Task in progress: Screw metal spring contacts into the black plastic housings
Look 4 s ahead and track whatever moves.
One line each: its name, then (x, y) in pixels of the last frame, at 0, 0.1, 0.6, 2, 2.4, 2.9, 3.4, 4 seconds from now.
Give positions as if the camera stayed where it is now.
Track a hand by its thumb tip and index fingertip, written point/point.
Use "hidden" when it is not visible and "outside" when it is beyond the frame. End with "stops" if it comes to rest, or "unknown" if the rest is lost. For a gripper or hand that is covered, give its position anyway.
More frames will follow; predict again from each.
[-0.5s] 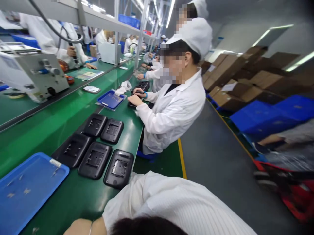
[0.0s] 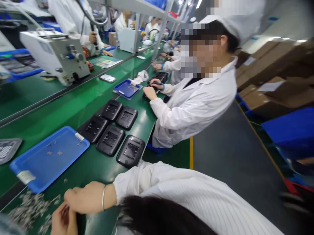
left hand: (75, 209)/(69, 207) (75, 211)/(70, 209) (72, 216)/(74, 225) (72, 195)/(75, 198) (72, 196)/(74, 210) (71, 198)/(71, 214) (76, 195)/(82, 193) (74, 202)/(79, 199)
right hand: (68, 208)/(72, 201) (69, 211)/(72, 204) (71, 227)/(71, 224) (65, 197)/(68, 195) (72, 199)/(72, 198) unknown

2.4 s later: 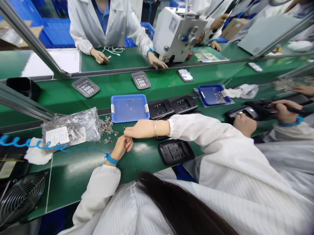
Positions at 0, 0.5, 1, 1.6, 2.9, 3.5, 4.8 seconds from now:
small tangle of metal spring contacts: hidden hidden (130, 136) hidden (132, 142) (134, 148) (125, 143)
left hand: (129, 134)/(126, 143) (131, 135)/(124, 143) (131, 136)/(131, 138) (131, 139)/(130, 140) (130, 138)/(126, 148) (136, 147)/(130, 156) (125, 143)/(120, 152)

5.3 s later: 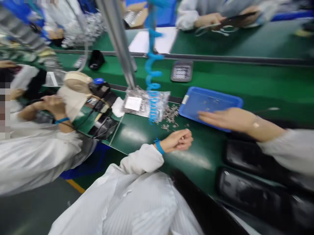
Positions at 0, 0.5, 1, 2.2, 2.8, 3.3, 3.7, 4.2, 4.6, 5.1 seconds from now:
small tangle of metal spring contacts: hidden hidden hidden hidden (197, 140) (198, 139) (199, 136) (197, 133) hidden hidden
left hand: (190, 131)/(185, 139) (201, 136)/(194, 141) (198, 138)/(197, 126) (193, 142)/(192, 141) (197, 141)/(192, 139) (199, 140)/(189, 138) (199, 138)/(193, 137) (198, 132)/(196, 131) (174, 129)/(175, 126) (176, 128)/(176, 128)
right hand: (216, 116)/(202, 119) (192, 139)/(190, 135) (211, 117)/(205, 113) (205, 140)/(194, 144) (206, 144)/(200, 144) (205, 145)/(197, 143) (214, 128)/(204, 126) (199, 134)/(200, 132) (199, 124)/(197, 121) (201, 120)/(198, 116)

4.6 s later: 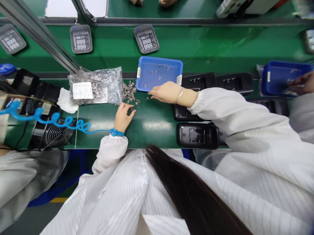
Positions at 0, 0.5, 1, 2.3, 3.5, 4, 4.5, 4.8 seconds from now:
left hand: (135, 110)/(135, 107) (136, 108)/(136, 109) (138, 108)/(132, 109) (133, 105)/(133, 104) (154, 108)/(150, 105) (150, 102)/(147, 106) (150, 94)/(148, 93) (160, 80)/(160, 71)
right hand: (153, 98)/(152, 95) (153, 93)/(150, 90) (152, 87)/(154, 87) (141, 104)/(140, 102) (152, 108)/(148, 104) (152, 108)/(148, 109) (165, 89)/(159, 91) (172, 85)/(164, 84)

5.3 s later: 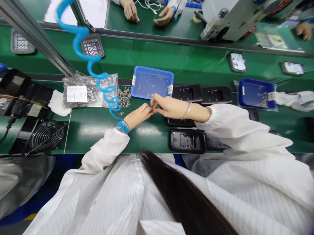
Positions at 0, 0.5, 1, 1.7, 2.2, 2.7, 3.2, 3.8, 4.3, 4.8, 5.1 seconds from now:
small tangle of metal spring contacts: (152, 110) (152, 113) (153, 116) (150, 111) (153, 87) hidden hidden hidden hidden hidden hidden
small tangle of metal spring contacts: hidden hidden (121, 115) (121, 115) (121, 115) (121, 115) (124, 117) (139, 109) (146, 101) (154, 93) (158, 88)
left hand: (153, 115)/(152, 115) (148, 109)/(150, 116) (152, 111)/(152, 122) (152, 112)/(150, 115) (149, 90)/(151, 87) (115, 114)/(113, 109) (126, 119)/(127, 117) (140, 112)/(140, 110) (143, 104)/(141, 108) (153, 87)/(150, 85) (154, 88)/(151, 89)
right hand: (156, 111)/(151, 106) (152, 115)/(150, 116) (159, 119)/(159, 121) (158, 118)/(151, 118) (162, 96)/(155, 97) (145, 107)/(143, 104) (127, 119)/(127, 113) (139, 114)/(142, 113) (140, 111)/(144, 108) (148, 90)/(150, 92) (152, 95)/(155, 96)

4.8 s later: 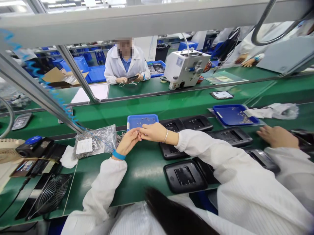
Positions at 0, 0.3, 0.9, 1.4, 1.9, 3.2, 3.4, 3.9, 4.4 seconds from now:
small tangle of metal spring contacts: (141, 137) (143, 133) (143, 133) (144, 133) (143, 138) (139, 147) (137, 146) (139, 140) (142, 137)
left hand: (141, 133)/(140, 131) (143, 132)/(142, 133) (144, 133)/(141, 132) (147, 134)/(146, 133) (146, 138)/(143, 139) (144, 148)/(142, 148) (143, 146)/(141, 148) (140, 142)/(141, 144) (144, 140)/(137, 137)
right hand: (139, 135)/(142, 135) (144, 137)/(147, 137) (147, 134)/(152, 137) (149, 133)/(153, 138) (148, 138)/(152, 139) (144, 145)/(145, 142) (144, 146)/(142, 143) (138, 141)/(140, 138) (141, 139)/(141, 135)

